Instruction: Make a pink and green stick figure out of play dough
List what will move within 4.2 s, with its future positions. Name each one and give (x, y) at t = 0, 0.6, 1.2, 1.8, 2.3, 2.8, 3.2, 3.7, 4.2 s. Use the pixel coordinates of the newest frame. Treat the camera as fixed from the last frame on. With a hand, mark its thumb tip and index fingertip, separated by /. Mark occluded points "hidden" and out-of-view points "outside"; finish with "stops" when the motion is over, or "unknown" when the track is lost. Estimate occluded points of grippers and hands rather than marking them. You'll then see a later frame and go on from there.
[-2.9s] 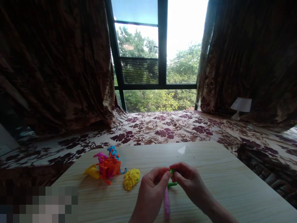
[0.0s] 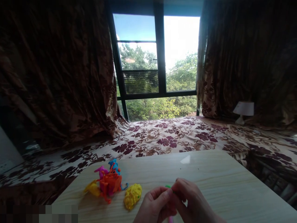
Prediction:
left hand: (170, 189)/(174, 193) (170, 187)/(176, 186) (169, 188)/(176, 188) (172, 190)/(177, 192) (168, 186)/(174, 187) (174, 190)/(176, 184) (171, 187)/(176, 186) stops
right hand: (174, 195)/(176, 203) (175, 197)/(169, 192) (176, 196)/(174, 197) (177, 197)/(171, 193) (177, 194)/(172, 189) (177, 192)/(175, 195) (175, 189)/(175, 195) (176, 191)/(177, 196) (178, 194)/(177, 199)

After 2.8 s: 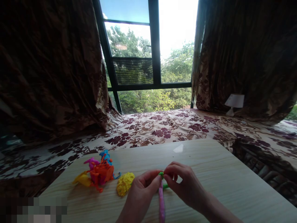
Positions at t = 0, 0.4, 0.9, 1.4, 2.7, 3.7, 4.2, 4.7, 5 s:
small green play dough piece: (161, 175) (162, 178) (163, 178) (163, 179) (109, 157) (150, 172) (160, 179) (162, 176) (162, 181)
left hand: (164, 176)/(166, 171) (161, 174)/(167, 173) (163, 178)/(167, 173) (164, 178)/(166, 174) (108, 158)/(109, 159) (147, 170)/(153, 170) (158, 176)/(163, 186) (162, 177)/(168, 179) (159, 177)/(164, 190)
right hand: (168, 178)/(165, 180) (165, 176)/(165, 181) (167, 177)/(167, 182) (168, 180)/(167, 184) (126, 182)/(127, 187) (150, 178)/(147, 173) (163, 185)/(159, 187) (167, 181)/(164, 181) (168, 187)/(162, 185)

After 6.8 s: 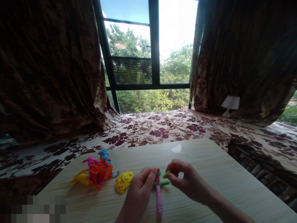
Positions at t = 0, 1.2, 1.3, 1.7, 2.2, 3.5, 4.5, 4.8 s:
left hand: (156, 172)/(161, 171) (140, 170)/(143, 162) (140, 169)/(143, 161) (143, 170)/(145, 162) (139, 170)/(143, 161) (138, 172)/(141, 164) (139, 176)/(141, 167) (140, 175)/(142, 166)
right hand: (172, 175)/(170, 177) (179, 167)/(181, 156) (185, 190)/(183, 173) (179, 164)/(182, 154) (181, 174)/(183, 161) (183, 173)/(182, 162) (190, 197)/(187, 178) (190, 189)/(186, 173)

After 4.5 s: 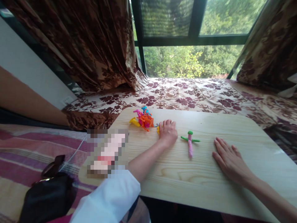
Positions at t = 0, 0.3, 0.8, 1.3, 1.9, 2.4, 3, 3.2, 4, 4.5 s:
right hand: (216, 153)/(215, 141) (217, 148)/(216, 138) (216, 137)/(214, 128) (211, 134)/(212, 126) (211, 149)/(210, 136) (208, 141)/(209, 130) (207, 156)/(207, 140) (208, 159)/(207, 143) (209, 153)/(207, 138) (208, 147)/(208, 133)

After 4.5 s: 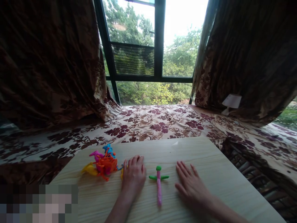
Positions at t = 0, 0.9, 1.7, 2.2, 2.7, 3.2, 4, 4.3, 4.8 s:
small green play dough piece: hidden (182, 170) (166, 177) (166, 180) (165, 185) (150, 186) (156, 191) (155, 197) (162, 185)
small green play dough piece: hidden hidden hidden hidden hidden (169, 177) (166, 188) (166, 196) hidden
left hand: (143, 165)/(146, 157) (153, 164)/(156, 159) (163, 180)/(166, 173) (163, 181)/(165, 181) (164, 184)/(166, 191) (154, 183)/(158, 190) (160, 195)/(165, 194) (156, 200)/(155, 200) (164, 187)/(165, 185)
right hand: (178, 185)/(176, 166) (187, 172)/(183, 172) (168, 181)/(165, 179) (168, 184)/(164, 183) (166, 188)/(161, 191) (170, 177)/(167, 182) (171, 188)/(165, 190) (173, 196)/(168, 199) (166, 187)/(164, 186)

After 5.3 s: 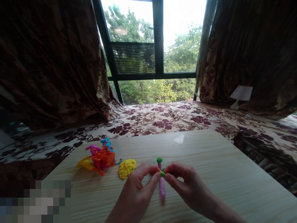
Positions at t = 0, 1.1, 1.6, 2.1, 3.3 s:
small green play dough piece: (162, 174) (164, 174) (165, 174) (163, 176) (147, 196)
left hand: (160, 173)/(164, 173) (162, 174)/(164, 182) (162, 173)/(164, 181) (163, 175)/(167, 178) (138, 167)/(146, 158)
right hand: (167, 176)/(165, 180) (168, 180)/(162, 175) (168, 177)/(165, 176) (167, 177)/(165, 179) outside/(190, 204)

